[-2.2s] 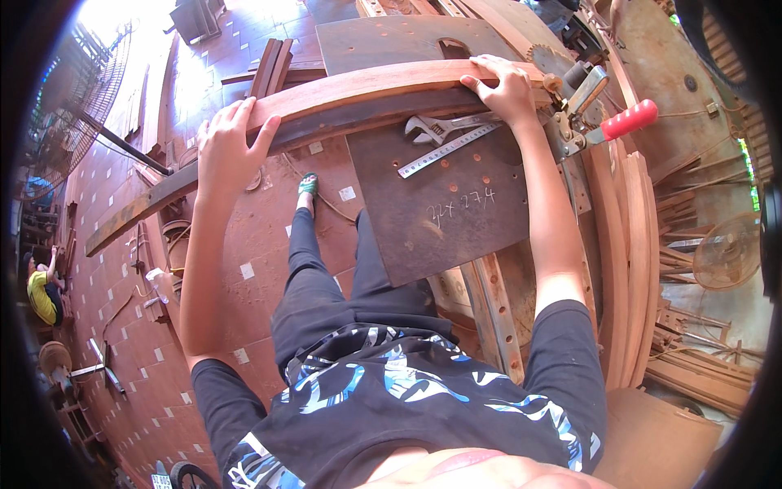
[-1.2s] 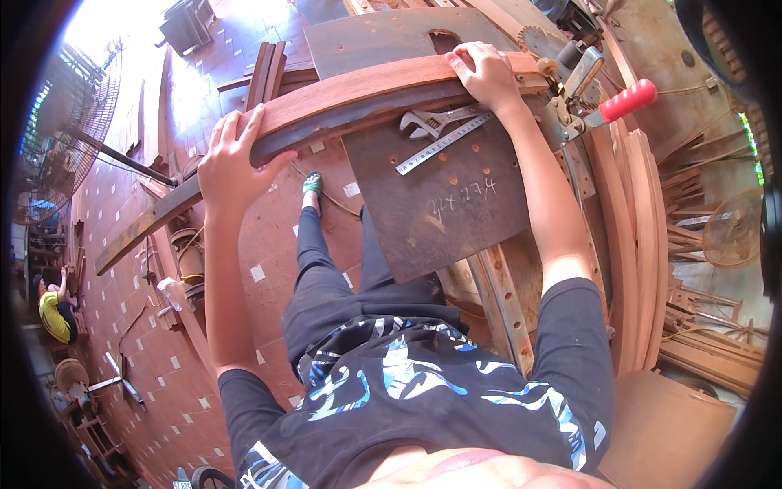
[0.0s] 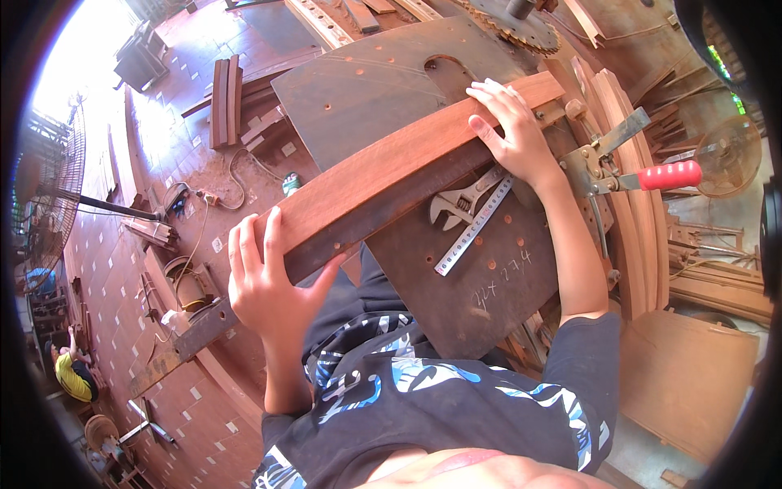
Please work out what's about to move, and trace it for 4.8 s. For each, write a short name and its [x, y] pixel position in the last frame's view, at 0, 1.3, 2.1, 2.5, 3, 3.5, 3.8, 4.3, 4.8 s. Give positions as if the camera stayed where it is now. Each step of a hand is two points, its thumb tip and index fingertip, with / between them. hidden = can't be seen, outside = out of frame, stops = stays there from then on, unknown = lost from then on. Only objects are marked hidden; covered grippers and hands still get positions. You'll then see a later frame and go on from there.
curved wooden slat: [403, 152] [402, 139] [389, 127] [375, 117] [363, 120] [412, 169] [403, 155] [406, 167] [409, 177]
sliding saw table with fence and clamp: [477, 251] [472, 247] [461, 236] [445, 208] [435, 200] [474, 266] [479, 254] [483, 275] [491, 279]
left hand: [334, 251]/[275, 211] [322, 240]/[255, 205] [305, 218]/[238, 195] [292, 203]/[226, 181] [297, 206]/[217, 176] [333, 266]/[245, 229] [333, 251]/[253, 214] [330, 269]/[260, 232] [310, 275]/[280, 255]
right hand: [468, 122]/[470, 90] [449, 135]/[449, 87] [454, 113]/[456, 68] [450, 91]/[448, 57] [442, 82]/[442, 63] [479, 147]/[474, 103] [467, 124]/[464, 98] [473, 146]/[469, 108] [488, 146]/[484, 117]

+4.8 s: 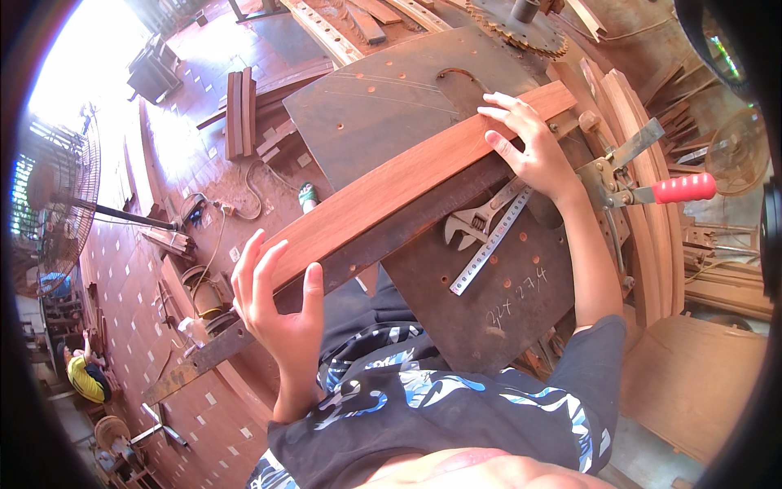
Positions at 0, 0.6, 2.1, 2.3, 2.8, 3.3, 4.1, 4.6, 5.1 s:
curved wooden slat: [409, 169] [421, 155] [382, 104] [349, 104] [293, 121] [393, 94] [414, 133] [316, 117] [521, 103]
sliding saw table with fence and clamp: [495, 269] [491, 271] [499, 282] [503, 276] [496, 270] [499, 259] [514, 266] stops
left hand: [313, 268]/[283, 248] [289, 238]/[262, 225] [265, 207]/[239, 204] [259, 201]/[236, 195] [247, 205]/[220, 190] [260, 211]/[238, 198] [276, 245]/[267, 199] [141, 257]/[134, 204] unknown
right hand: [488, 137]/[483, 110] [486, 160]/[482, 100] [478, 102]/[472, 81] [482, 90]/[474, 71] [473, 82]/[468, 59] [459, 100]/[461, 67] [478, 133]/[474, 88] [413, 132]/[398, 85] outside

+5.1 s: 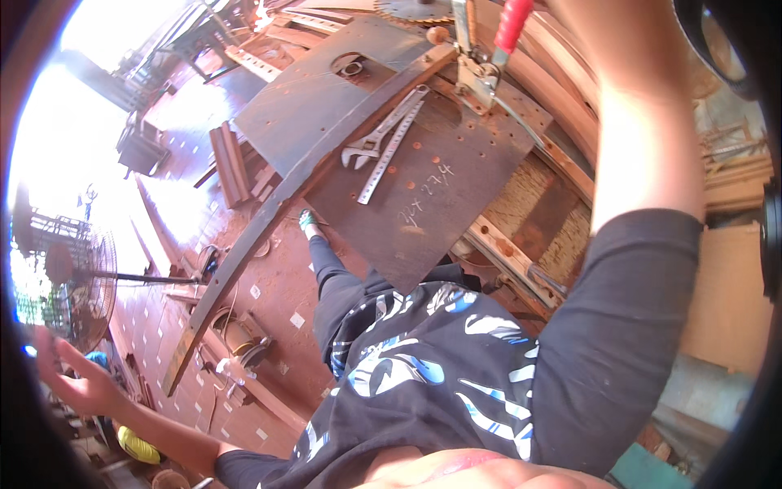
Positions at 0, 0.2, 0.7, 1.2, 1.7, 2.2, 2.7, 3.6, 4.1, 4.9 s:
curved wooden slat: [353, 63] [420, 33] [598, 7] [597, 85] [584, 84] [594, 92] [579, 106] stops
curved wooden slat: hidden hidden hidden hidden hidden hidden [587, 116] [592, 77] [650, 39] hidden
sliding saw table with fence and clamp: [406, 177] [406, 177] [415, 181] [411, 179] [411, 174] [414, 179] [418, 180] [396, 177] [394, 181] [375, 199]
left hand: [56, 336]/[40, 326] [191, 257]/[170, 241] [262, 242]/[241, 248] [258, 242]/[237, 243] [257, 244]/[237, 243] [258, 246]/[239, 243] [261, 246]/[240, 237] [267, 247]/[242, 242] [266, 246]/[242, 246] [209, 229]/[145, 229]
right hand: outside outside [661, 89]/[676, 80] [635, 129]/[649, 117] [615, 131]/[633, 110] [617, 132]/[631, 115] [610, 182]/[635, 167] [613, 126]/[639, 94] [708, 99]/[719, 73] unknown

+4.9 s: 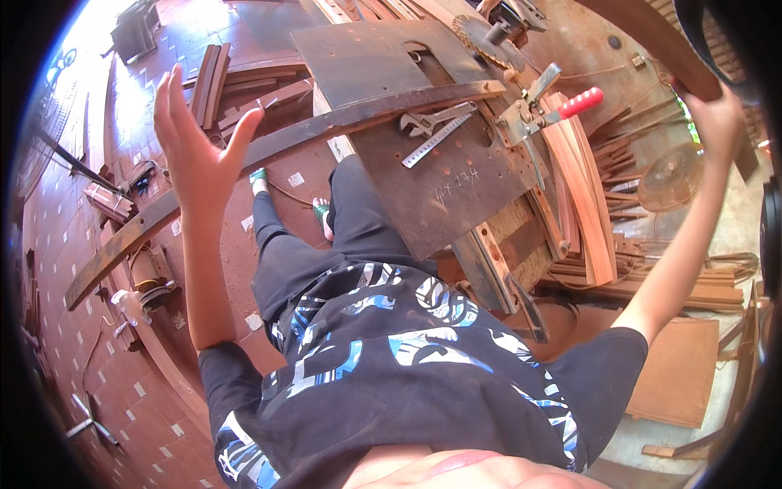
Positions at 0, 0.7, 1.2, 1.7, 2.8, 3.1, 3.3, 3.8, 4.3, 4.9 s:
curved wooden slat: [648, 31] [411, 35] [382, 61] [333, 87] [336, 100] [347, 103] [340, 99] [358, 80] [363, 74] [358, 67]
sliding saw table with fence and clamp: [442, 161] [442, 161] [442, 161] [442, 161] [442, 161] [442, 161] [442, 161] [449, 138] [449, 129] [452, 142]
left hand: [259, 109]/[187, 65] [312, 108]/[278, 69] [307, 125]/[284, 94] [260, 97]/[220, 88] [278, 106]/[246, 113] [280, 114]/[255, 125] [280, 105]/[257, 123] [230, 85]/[217, 110] [306, 92]/[264, 77] [297, 77]/[259, 71]
right hand: [679, 75]/[699, 54] [460, 43]/[450, 8] [446, 61]/[438, 30] [449, 88]/[441, 62] [396, 74]/[400, 74] [389, 77]/[391, 80] [386, 77]/[382, 72] [363, 63]/[369, 66] [358, 58]/[366, 63] [361, 44]/[372, 47]

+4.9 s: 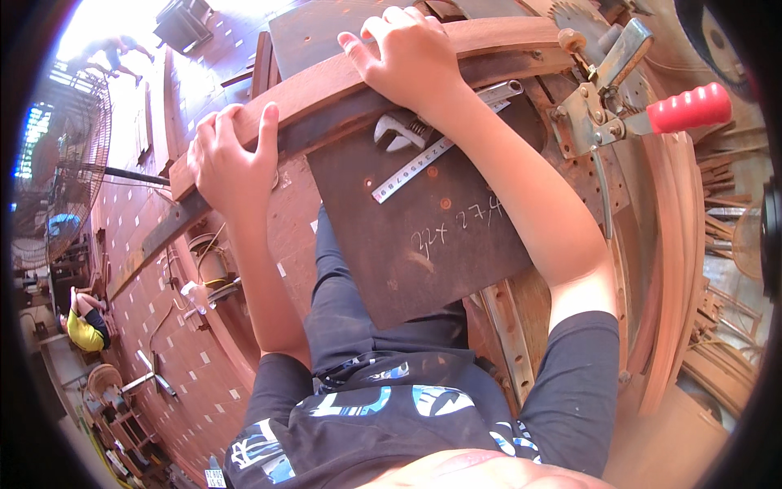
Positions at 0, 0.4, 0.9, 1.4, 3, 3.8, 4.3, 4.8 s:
curved wooden slat: [354, 71] [348, 58] [337, 58] [327, 66] [345, 115] [354, 97] [355, 76] [348, 65]
sliding saw table with fence and clamp: [434, 202] [437, 201] [429, 197] [431, 186] [441, 230] [444, 206] [441, 196] [437, 189]
left hand: [271, 109]/[237, 111] [264, 92]/[235, 97] [282, 91]/[237, 91] [262, 88]/[248, 96] [238, 104]/[318, 154] [189, 113]/[216, 164] [172, 184]/[213, 233] [214, 230]/[258, 282]
right hand: [343, 43]/[372, 39] [353, 18]/[376, 29] [359, 20]/[381, 29] [363, 24]/[385, 34] [380, 75]/[390, 71] [377, 62]/[388, 62] [372, 49]/[385, 50] [366, 38]/[381, 39]

